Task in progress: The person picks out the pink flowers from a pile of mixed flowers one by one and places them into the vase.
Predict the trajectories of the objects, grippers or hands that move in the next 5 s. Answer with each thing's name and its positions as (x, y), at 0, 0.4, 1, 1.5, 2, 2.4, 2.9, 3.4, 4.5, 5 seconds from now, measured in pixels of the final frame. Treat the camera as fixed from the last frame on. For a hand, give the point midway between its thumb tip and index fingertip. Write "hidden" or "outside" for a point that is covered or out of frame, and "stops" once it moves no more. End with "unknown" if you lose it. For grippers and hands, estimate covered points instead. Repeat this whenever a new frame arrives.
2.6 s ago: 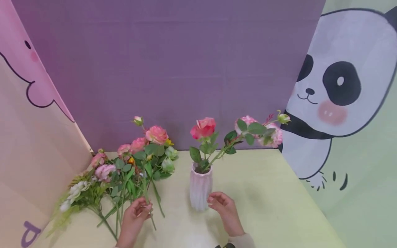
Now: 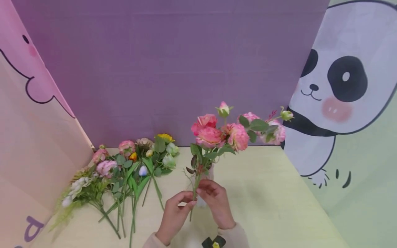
coral pink rose spray with pink bud: (213, 152) (217, 152) (221, 151) (224, 151) (223, 151) (225, 151) (227, 148) (231, 143) (248, 134) (255, 128)
left hand: (198, 199) (199, 198) (202, 198) (203, 198) (202, 199) (202, 198) (201, 198) (196, 199) (187, 196) (182, 195)
right hand: (198, 187) (199, 187) (202, 188) (203, 187) (202, 187) (202, 185) (204, 181) (206, 175) (218, 162) (220, 155)

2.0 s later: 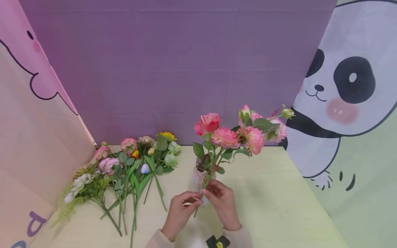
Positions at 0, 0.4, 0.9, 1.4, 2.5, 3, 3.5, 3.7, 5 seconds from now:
coral pink rose spray with pink bud: (226, 151) (228, 150) (229, 148) (234, 143) (251, 134) (258, 128) (272, 124) (275, 123) (266, 134)
left hand: (203, 198) (204, 197) (202, 197) (198, 198) (189, 195) (183, 194) (175, 191) (170, 189) (167, 192)
right hand: (204, 186) (204, 185) (206, 181) (209, 175) (220, 162) (223, 155) (233, 146) (235, 143) (227, 152)

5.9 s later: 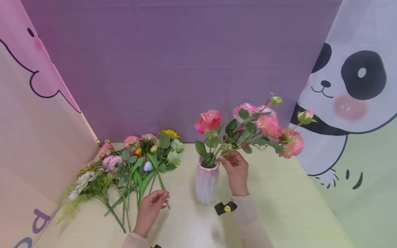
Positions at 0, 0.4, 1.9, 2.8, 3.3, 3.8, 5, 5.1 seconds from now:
coral pink rose spray with pink bud: (261, 139) (260, 142) (262, 150) stops
coral pink rose spray with green bud: (127, 157) (127, 157) (127, 157) (128, 156) (128, 156) (126, 153) (124, 138) (126, 137)
left hand: (169, 193) (169, 193) (133, 192) (135, 195) (137, 194) (138, 193) (139, 187) (141, 187)
right hand: (223, 156) (221, 156) (222, 164) (223, 180) (224, 186) (224, 189) stops

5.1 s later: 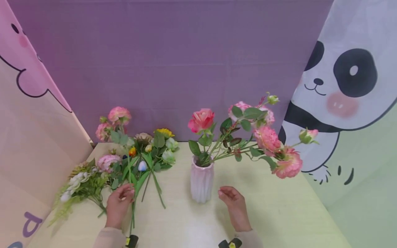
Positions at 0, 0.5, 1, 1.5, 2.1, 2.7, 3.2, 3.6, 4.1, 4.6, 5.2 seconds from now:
coral pink rose spray with green bud: (118, 137) (129, 133) (147, 129) (164, 130) (189, 133) (201, 132) (204, 129) (204, 126) (209, 116) (209, 107) (191, 101)
left hand: (135, 188) (143, 188) (154, 191) (166, 196) (180, 199) (188, 200) (191, 197) (191, 196) (177, 195) (162, 192) (159, 194)
right hand: (220, 190) (217, 191) (215, 191) (208, 193) (201, 191) (195, 181) (195, 178) (195, 176) (199, 165) (204, 156) (201, 150)

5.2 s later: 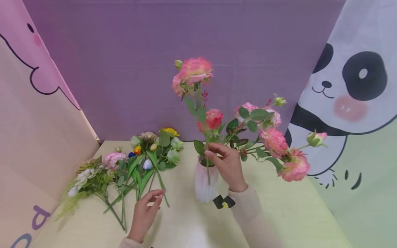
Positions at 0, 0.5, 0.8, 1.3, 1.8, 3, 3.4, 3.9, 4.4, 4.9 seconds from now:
coral pink rose spray with green bud: (197, 101) (182, 96) (177, 92) (176, 96) (170, 116) (164, 131) (162, 133) (162, 134) (166, 135) (166, 135)
left hand: (164, 192) (161, 193) (160, 193) (156, 193) (156, 195) (131, 194) (125, 195) (125, 199) (126, 202) (127, 204)
right hand: (206, 149) (203, 143) (201, 138) (201, 140) (201, 148) (202, 156) (200, 157) (200, 158) (203, 162) (201, 163)

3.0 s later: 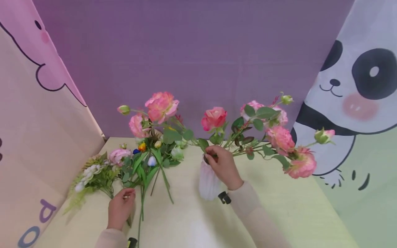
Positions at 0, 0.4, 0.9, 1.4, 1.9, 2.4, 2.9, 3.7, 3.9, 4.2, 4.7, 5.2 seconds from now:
light pink rose spray: (125, 169) (125, 169) (125, 169) (125, 169) (124, 169) (124, 169) (124, 168) (126, 157) (124, 155) (115, 153) (111, 151) (118, 152)
left hand: (136, 191) (130, 192) (130, 195) (131, 198) (132, 200) (133, 197) (137, 196) (140, 192) (140, 191) (138, 191) (137, 189) (145, 190)
right hand: (207, 154) (205, 155) (205, 156) (208, 160) (206, 161) (208, 156) (220, 163) (226, 181) (225, 183) (225, 186) (223, 189) (221, 191)

